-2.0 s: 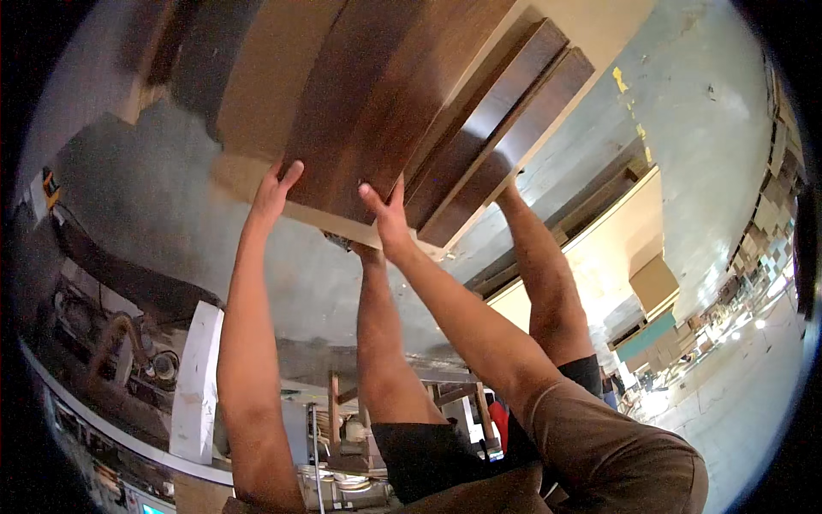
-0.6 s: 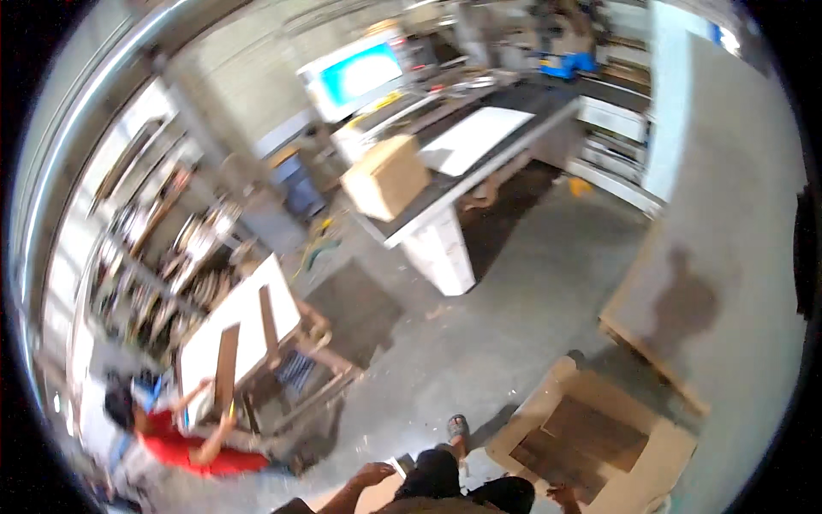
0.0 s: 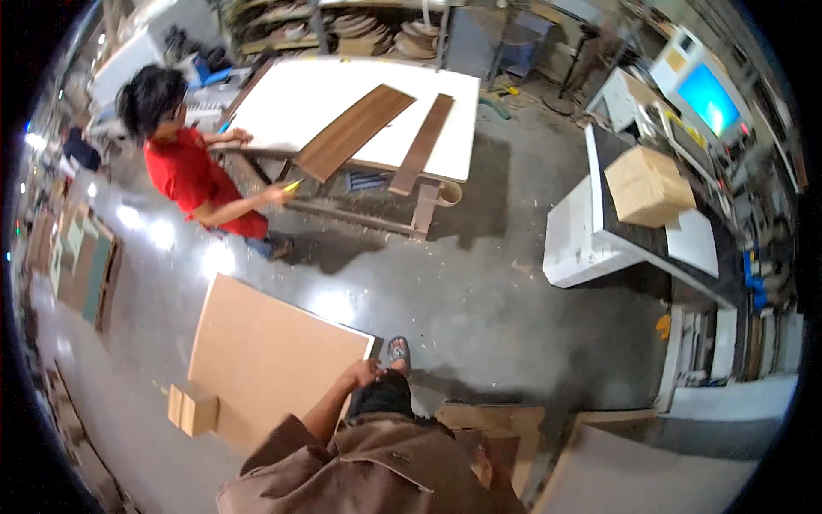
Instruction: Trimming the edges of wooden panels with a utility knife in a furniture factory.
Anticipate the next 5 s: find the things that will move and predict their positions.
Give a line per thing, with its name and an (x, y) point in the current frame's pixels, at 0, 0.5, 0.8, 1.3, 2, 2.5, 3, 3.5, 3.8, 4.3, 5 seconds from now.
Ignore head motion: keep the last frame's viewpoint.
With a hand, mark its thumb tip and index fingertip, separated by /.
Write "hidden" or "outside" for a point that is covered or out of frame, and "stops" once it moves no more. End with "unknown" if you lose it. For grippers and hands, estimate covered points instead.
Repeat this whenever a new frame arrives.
bunch of narrow brown wooden panels: (423, 143) (423, 143) (423, 143) (429, 142) (444, 144) (516, 219) (593, 380) (562, 490) (525, 492) (495, 475) (485, 473)
left hand: (386, 372)/(380, 366) (339, 309)/(335, 305) (332, 306)/(332, 308) (342, 213)/(338, 216) (427, 179)/(434, 190) (512, 236)/(510, 240) (590, 379)/(581, 366) (555, 482)/(545, 480) (533, 468)/(537, 467) (529, 459)/(512, 478) (488, 456)/(497, 457)
right hand: (486, 438)/(483, 436) (450, 287)/(453, 279) (421, 216)/(431, 221) (409, 182)/(416, 195) (404, 241)/(433, 250) (443, 290)/(460, 308) (503, 391)/(504, 407) (502, 446)/(480, 457) (495, 452)/(468, 459) (471, 444)/(459, 453) (421, 411)/(407, 408)

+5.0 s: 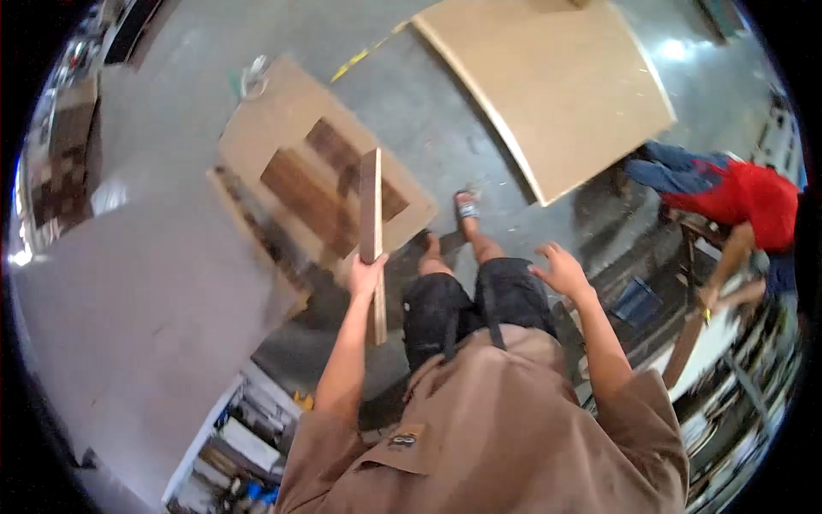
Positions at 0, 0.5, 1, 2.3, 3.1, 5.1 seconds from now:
bunch of narrow brown wooden panels: (372, 242) (346, 187) (346, 178) (371, 180) hidden hidden
left hand: (388, 255)/(371, 253) (356, 187)/(339, 200) (359, 178)/(339, 192) (370, 246)/(364, 257) (627, 304)/(627, 287) (694, 271)/(693, 265)
right hand: (533, 268)/(541, 251) (515, 289)/(519, 287) (521, 306)/(523, 307) (536, 327)/(540, 322) (659, 365)/(667, 367) (698, 400)/(696, 410)

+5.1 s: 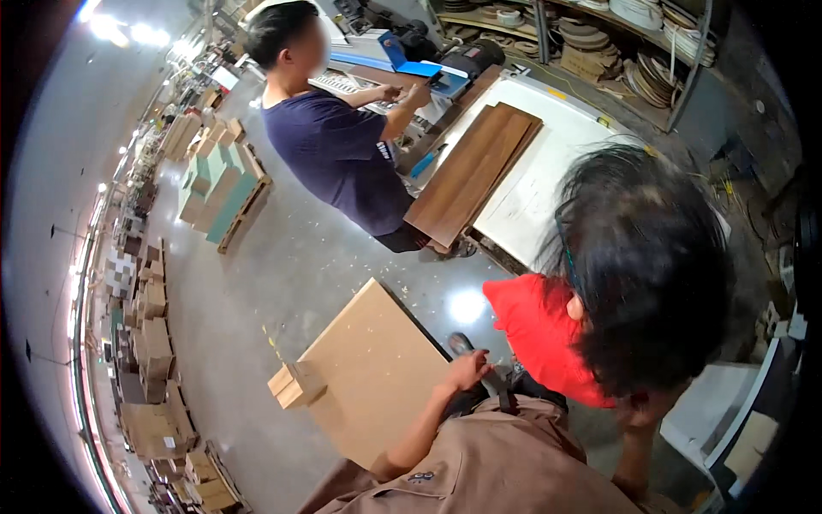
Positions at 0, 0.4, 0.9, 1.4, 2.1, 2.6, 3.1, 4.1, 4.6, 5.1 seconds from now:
left hand: (490, 367)/(486, 354) (465, 325)/(466, 314) (386, 306)/(388, 308) (363, 320)/(365, 323) (388, 244)/(391, 248) (369, 291)/(372, 294) (374, 272)/(376, 275) (399, 188)/(424, 200) (404, 193)/(417, 202) (402, 162)/(399, 164)
right hand: (625, 391)/(648, 370) (576, 417)/(566, 462) (419, 266)/(428, 254) (484, 225)/(493, 233) (478, 236)/(483, 255) (477, 246)/(473, 263) (468, 235)/(484, 258) (479, 205)/(506, 208) (529, 212)/(549, 217) (529, 211)/(549, 218)

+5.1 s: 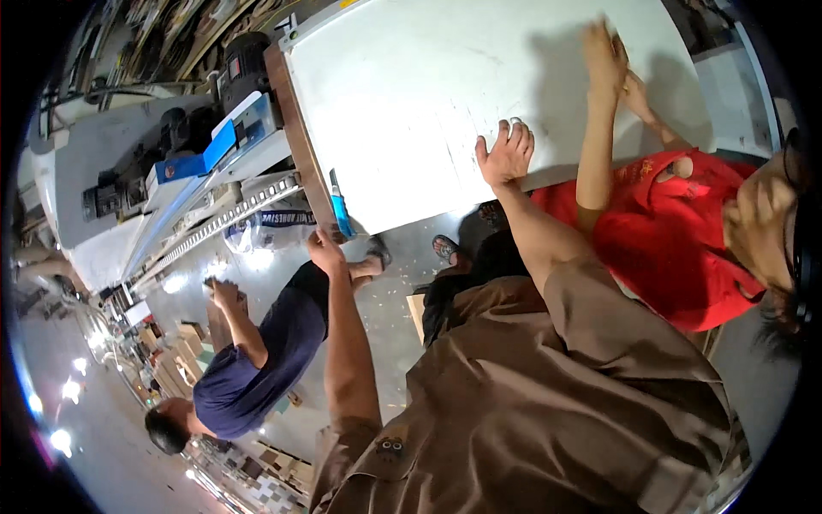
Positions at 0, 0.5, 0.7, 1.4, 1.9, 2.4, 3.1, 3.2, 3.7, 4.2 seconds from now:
left hand: (320, 233)/(319, 236) (305, 198)/(318, 220) (306, 197)/(322, 217) (314, 197)/(313, 213) (311, 187)/(314, 210) (305, 194)/(317, 212) stops
right hand: (480, 138)/(503, 122) (482, 145)/(508, 128) (460, 81)/(438, 56) (466, 119)/(471, 92) (489, 144)/(502, 122) (446, 124)/(436, 95) (489, 144)/(511, 124) stops

